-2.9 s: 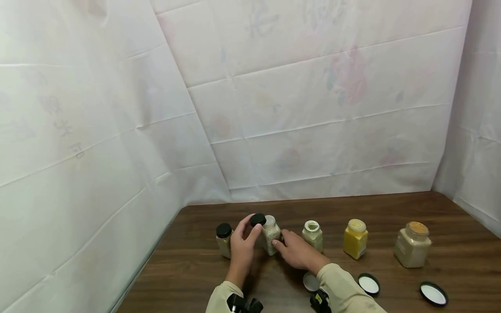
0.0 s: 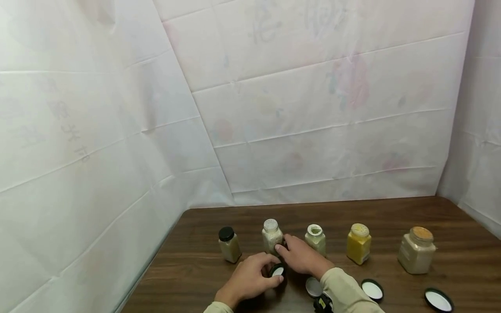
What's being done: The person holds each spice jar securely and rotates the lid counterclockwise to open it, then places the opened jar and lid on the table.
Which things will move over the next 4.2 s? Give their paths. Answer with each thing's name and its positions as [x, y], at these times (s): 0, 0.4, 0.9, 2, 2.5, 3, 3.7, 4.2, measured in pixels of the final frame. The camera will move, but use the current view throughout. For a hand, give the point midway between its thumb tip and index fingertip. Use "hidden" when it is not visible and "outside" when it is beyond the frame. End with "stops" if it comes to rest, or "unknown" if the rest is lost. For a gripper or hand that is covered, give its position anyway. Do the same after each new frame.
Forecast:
left hand: [277, 273] [278, 277] [277, 281] [268, 262] [255, 254] [234, 246] [212, 241] [209, 240]
right hand: [272, 243] [272, 243] [272, 243] [273, 246] [273, 249] [274, 253] [268, 254] [262, 256]

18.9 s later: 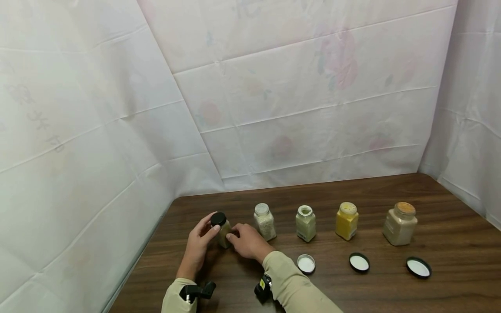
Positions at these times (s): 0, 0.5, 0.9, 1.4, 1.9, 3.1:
small black jar lid: [218, 218] [217, 217] [214, 216] [205, 221] [200, 228] [202, 240]
left hand: [210, 220] [209, 219] [205, 219] [198, 223] [191, 229] [197, 238]

